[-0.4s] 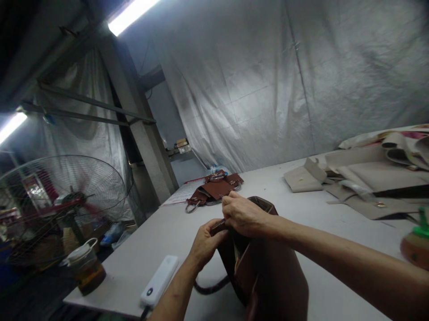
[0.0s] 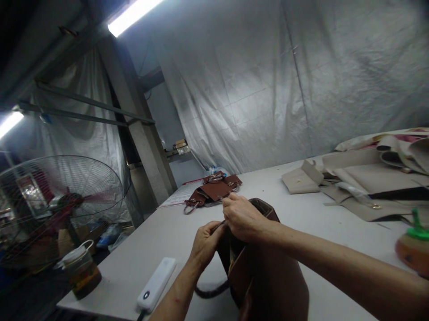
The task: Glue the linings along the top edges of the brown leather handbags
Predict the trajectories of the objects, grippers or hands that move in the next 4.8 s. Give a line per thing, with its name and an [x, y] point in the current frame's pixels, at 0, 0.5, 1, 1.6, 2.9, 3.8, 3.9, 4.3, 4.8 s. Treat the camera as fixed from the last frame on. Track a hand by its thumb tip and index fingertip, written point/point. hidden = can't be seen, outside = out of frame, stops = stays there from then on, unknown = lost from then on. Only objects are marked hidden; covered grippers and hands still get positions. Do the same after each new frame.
brown leather handbag with olive lining: [261, 264] [263, 260] [263, 260] [258, 258] [247, 259] [262, 256] [265, 253] [270, 250] [269, 247]
left hand: [228, 225]/[231, 230] [221, 226]/[224, 237] [223, 228]/[225, 240] [223, 230]/[224, 240] [234, 216]/[234, 223] [223, 231]/[236, 205] [231, 223]/[240, 205] [241, 209]/[241, 204] [234, 204]/[231, 206]
right hand: [227, 219]/[229, 225] [249, 211]/[249, 214] [249, 211]/[248, 215] [257, 209]/[253, 212] [241, 210]/[239, 214] [291, 218]/[275, 210] [287, 213]/[276, 212] [288, 208]/[278, 207] [286, 202]/[276, 197]

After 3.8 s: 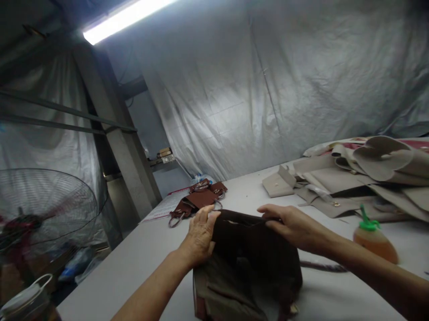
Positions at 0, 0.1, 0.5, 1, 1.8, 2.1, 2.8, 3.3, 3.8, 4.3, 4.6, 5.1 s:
brown leather handbag with olive lining: [247, 266] [249, 262] [254, 257] [253, 255] [249, 251] [249, 254] [246, 253] [247, 254] [245, 255] [246, 254] [246, 255] [249, 257]
left hand: [208, 244]/[220, 214] [216, 234]/[224, 214] [225, 217]/[226, 213] [218, 213]/[216, 215] [215, 214]/[219, 214] [214, 216]/[218, 217] [217, 218]/[216, 220] [214, 220]/[214, 220] [218, 224]/[215, 223] [215, 220]/[212, 222] [213, 221]/[211, 222] [216, 228]/[209, 215]
right hand: [270, 223]/[256, 216] [266, 219]/[257, 218] [267, 214]/[258, 213] [266, 207]/[257, 203] [263, 203]/[250, 197] [244, 206]/[242, 208] [231, 209]/[228, 209] [230, 209]/[225, 210] [224, 216]/[220, 215] stops

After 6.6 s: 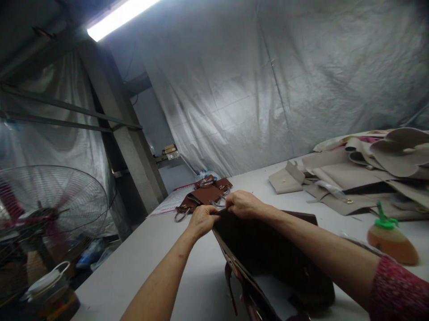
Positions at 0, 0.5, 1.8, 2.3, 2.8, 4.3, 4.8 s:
brown leather handbag with olive lining: [272, 262] [269, 258] [249, 240] [258, 259] [244, 273] [259, 294] [262, 284]
left hand: [218, 219]/[221, 219] [224, 212]/[222, 214] [172, 201]/[175, 197] [215, 264]/[213, 248] [199, 257]/[204, 249] [216, 242]/[215, 242] [217, 239]/[218, 246]
right hand: [232, 210]/[228, 212] [235, 206]/[231, 209] [259, 187]/[258, 188] unknown

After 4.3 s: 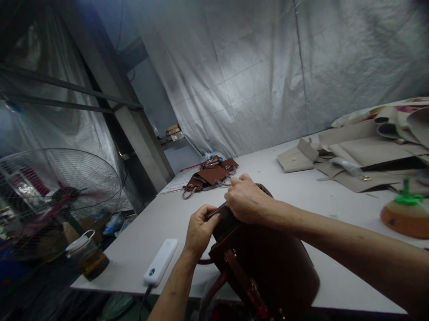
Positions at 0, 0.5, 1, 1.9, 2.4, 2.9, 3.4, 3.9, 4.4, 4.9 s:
brown leather handbag with olive lining: [264, 259] [267, 250] [266, 250] [259, 251] [259, 252] [258, 252] [253, 252] [245, 249] [252, 242] [253, 242]
left hand: [223, 215]/[222, 215] [224, 212]/[224, 219] [225, 215]/[226, 224] [237, 210]/[238, 213] [243, 214]/[237, 213] [243, 202]/[244, 203] [245, 204]/[244, 197] [224, 195]/[224, 197] [216, 205]/[223, 189] [228, 200]/[230, 195]
right hand: [230, 204]/[234, 208] [251, 197]/[251, 201] [250, 193]/[250, 201] [256, 190]/[249, 187] [260, 192]/[255, 196] [262, 191]/[253, 190] [260, 191]/[249, 187] [259, 182]/[257, 177] [264, 200]/[258, 189] [264, 198]/[259, 193]

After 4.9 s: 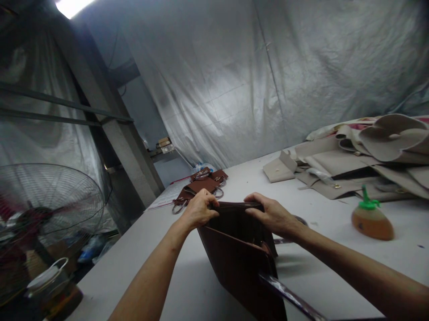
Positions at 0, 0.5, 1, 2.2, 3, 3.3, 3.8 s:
left hand: [217, 214]/[218, 209] [214, 206]/[213, 208] [215, 205]/[213, 207] [208, 216]/[206, 210] [209, 210]/[207, 213] [208, 211]/[205, 210] [216, 223]/[210, 211]
right hand: [249, 210]/[245, 206] [248, 206]/[247, 205] [244, 203]/[243, 206] [229, 202]/[229, 205] [224, 207]/[219, 207] [221, 207]/[216, 210] [223, 209]/[212, 212]

